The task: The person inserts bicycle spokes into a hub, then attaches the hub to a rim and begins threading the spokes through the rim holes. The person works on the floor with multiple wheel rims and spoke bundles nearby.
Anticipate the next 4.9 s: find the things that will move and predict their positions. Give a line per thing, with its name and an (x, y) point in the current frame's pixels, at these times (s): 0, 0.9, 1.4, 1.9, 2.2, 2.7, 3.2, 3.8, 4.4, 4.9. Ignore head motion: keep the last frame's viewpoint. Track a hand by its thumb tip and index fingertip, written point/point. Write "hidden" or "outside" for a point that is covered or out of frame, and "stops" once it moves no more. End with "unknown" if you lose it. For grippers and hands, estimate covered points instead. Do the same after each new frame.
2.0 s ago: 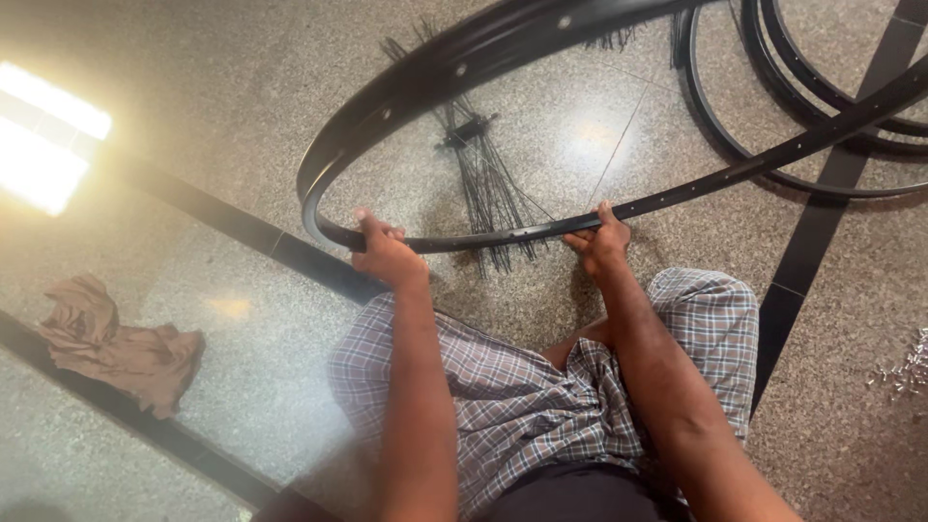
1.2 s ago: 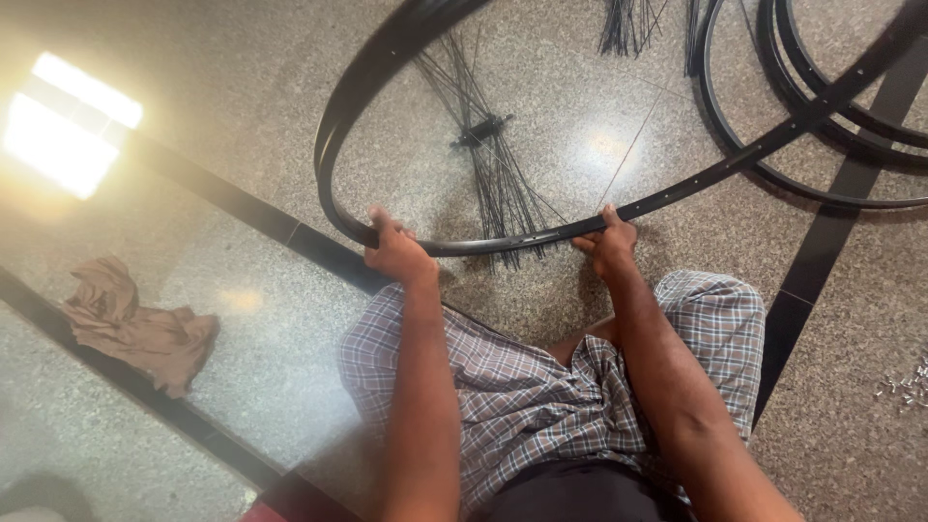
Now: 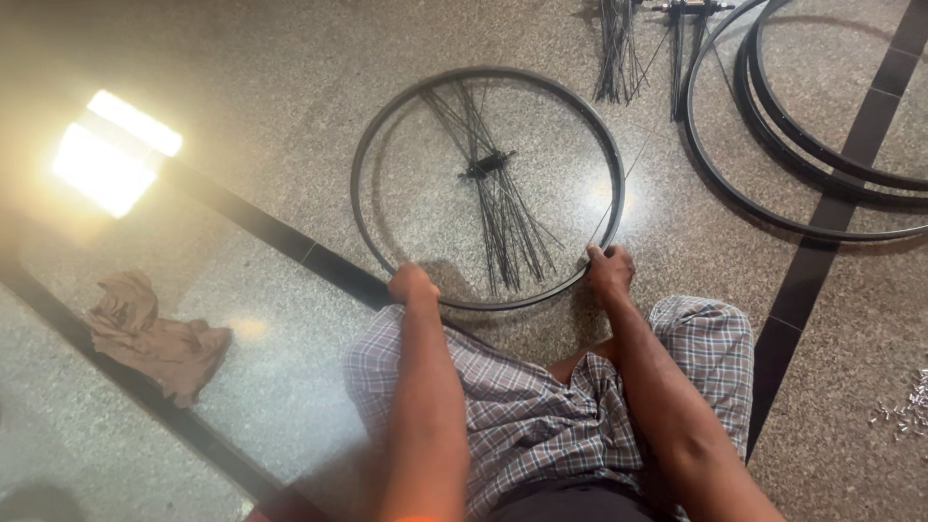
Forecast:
black bicycle wheel rim: (487, 188) (520, 225) stops
black wheel hub with spokes: (487, 165) (493, 155) (494, 166) (489, 169) (493, 171) (492, 197) (484, 233) (518, 214) (508, 217) (511, 209)
left hand: (434, 293)/(413, 278) (443, 233)/(429, 233) (516, 260)/(511, 263) (523, 266)/(518, 265) (518, 243)/(516, 254) (450, 214)/(492, 225) (458, 203)/(484, 206) (492, 197)/(487, 197) (478, 202)/(472, 209) (474, 201)/(482, 209)
right hand: (590, 245)/(600, 255) (509, 232)/(519, 222) (537, 224)/(549, 229) (538, 238)/(543, 235) (542, 245)/(543, 241) (565, 275)/(565, 287) (583, 325)/(571, 319) (625, 250)/(614, 249) (557, 216)/(547, 206) (582, 204)/(575, 214)

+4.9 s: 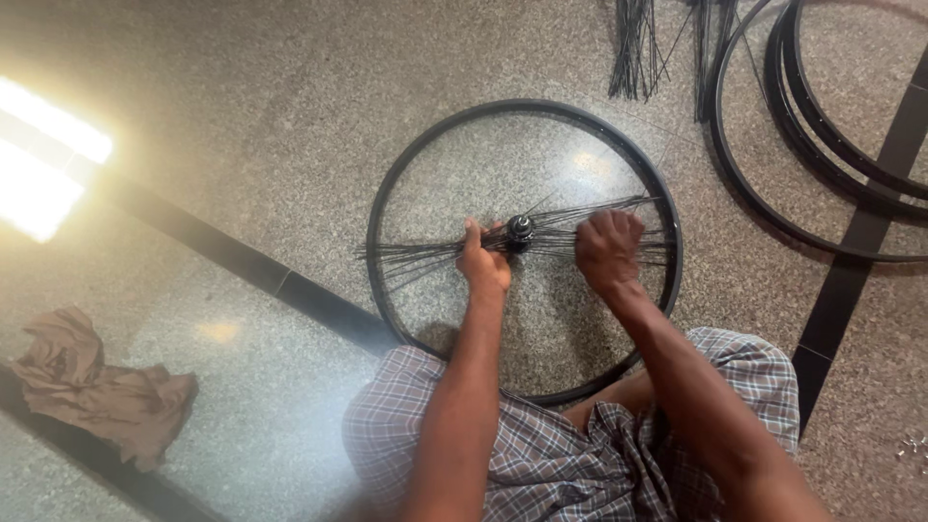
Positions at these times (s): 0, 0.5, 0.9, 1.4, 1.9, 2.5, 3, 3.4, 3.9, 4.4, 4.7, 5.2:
black wheel hub with spokes: (512, 233) (521, 225) (519, 224) (519, 227) (513, 222) (517, 223) (513, 222) (510, 225) (512, 227) (511, 227) (520, 219) (514, 215)
left hand: (469, 222)/(477, 229) (472, 208)/(485, 210) (512, 246)/(511, 258) (488, 252)/(487, 245) (516, 272)/(520, 277) (515, 262)/(519, 267) (528, 261)/(520, 266) (526, 260)/(525, 266) (520, 254)/(522, 273) (522, 260)/(530, 264) (540, 266)/(534, 278) (628, 429)/(597, 399)
right hand: (591, 230)/(584, 241) (550, 273)/(537, 275) (541, 272)/(533, 274) (535, 274)/(530, 278) (548, 265)/(542, 273) (558, 269)/(558, 280) (570, 252)/(570, 258) (564, 267)/(563, 266) (552, 285)/(527, 296) (544, 306)/(540, 305) (538, 312)/(533, 315) (527, 303)/(527, 304)

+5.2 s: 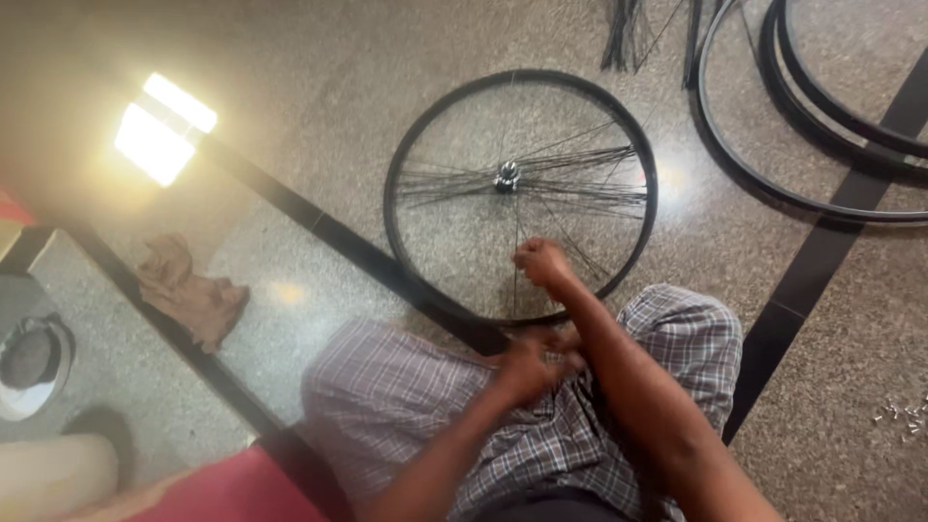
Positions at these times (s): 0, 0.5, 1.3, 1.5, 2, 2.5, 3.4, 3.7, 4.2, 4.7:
black bicycle wheel rim: (521, 199) (521, 199) (521, 199) (521, 199) (521, 199) (521, 199) (516, 201) (514, 192) (504, 191) (498, 185)
black wheel hub with spokes: (506, 177) (511, 205) (497, 199) (495, 192) (495, 195) (488, 179) (504, 183) (500, 181) (499, 176) (494, 168)
left hand: (582, 363)/(563, 340) (610, 407)/(615, 396) (494, 354)/(480, 332) (555, 370)/(535, 336) (553, 396)/(545, 398) (553, 344)/(547, 347) (498, 322)/(498, 324) (496, 318)/(501, 306) (515, 324)/(509, 317) (534, 281)/(532, 294)
right hand: (516, 258)/(517, 261) (521, 283)/(524, 286) (527, 262)/(535, 268) (527, 264)/(534, 268) (532, 262)/(536, 271) (537, 273)/(541, 269) (525, 269)/(527, 271) (527, 259)/(530, 268) (523, 254)/(527, 261) (531, 263)/(530, 261)

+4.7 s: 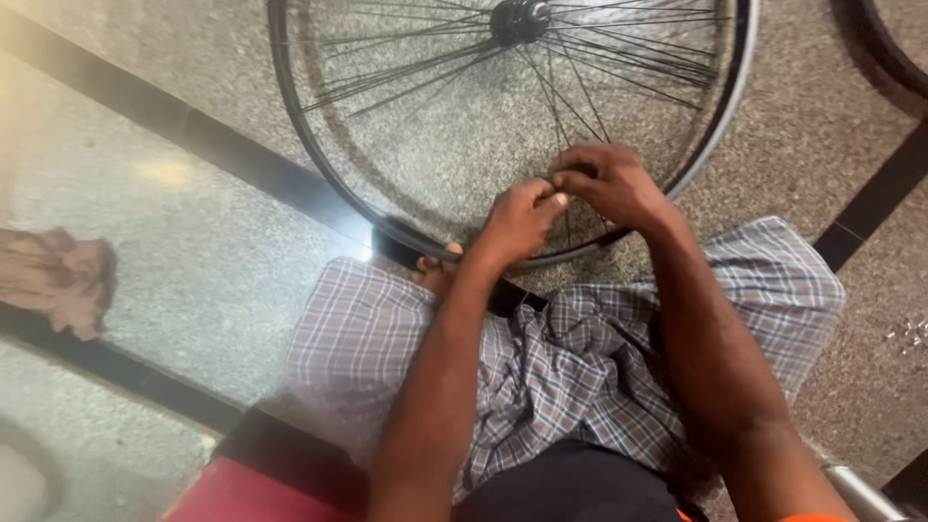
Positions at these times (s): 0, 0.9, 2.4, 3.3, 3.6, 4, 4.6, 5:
black bicycle wheel rim: (513, 51) (505, 12) (518, 72) (504, 68) (505, 70) (510, 63) (515, 63) (517, 50)
black wheel hub with spokes: (519, 22) (525, 20) (498, 28) (513, 13) (510, 14) (511, 20) (506, 29) (501, 26)
left hand: (563, 202)/(553, 216) (573, 239)/(568, 229) (557, 154)/(538, 175) (536, 246)/(512, 235) (543, 231)/(542, 212) (549, 244)/(535, 223) (528, 190)/(534, 190) (522, 156)/(523, 162)
right hand: (562, 178)/(556, 173) (564, 182)/(561, 171) (546, 113)/(532, 109) (558, 157)/(553, 130) (556, 168)/(552, 142) (567, 188)/(559, 155) (541, 145)/(542, 144) (536, 141)/(557, 150)

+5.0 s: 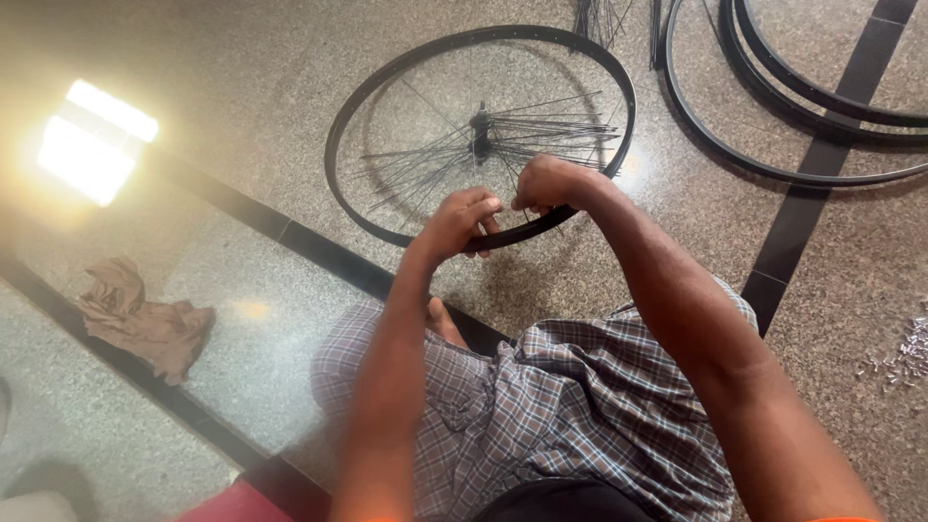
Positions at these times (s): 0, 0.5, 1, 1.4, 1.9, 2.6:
black bicycle wheel rim: (480, 139) (483, 141) (489, 144) (505, 155) (498, 173) (485, 172)
black wheel hub with spokes: (480, 135) (481, 133) (481, 134) (489, 142) (494, 149) (486, 147)
left hand: (493, 202)/(499, 212) (501, 207)/(502, 218) (511, 213)/(504, 234) (529, 250)/(519, 251) (516, 270)/(508, 269) (543, 266)/(536, 267)
right hand: (516, 205)/(533, 210) (516, 215)/(529, 219) (524, 227)/(535, 229) (533, 245)/(546, 245) (536, 271)/(545, 268) (545, 262)/(544, 265)

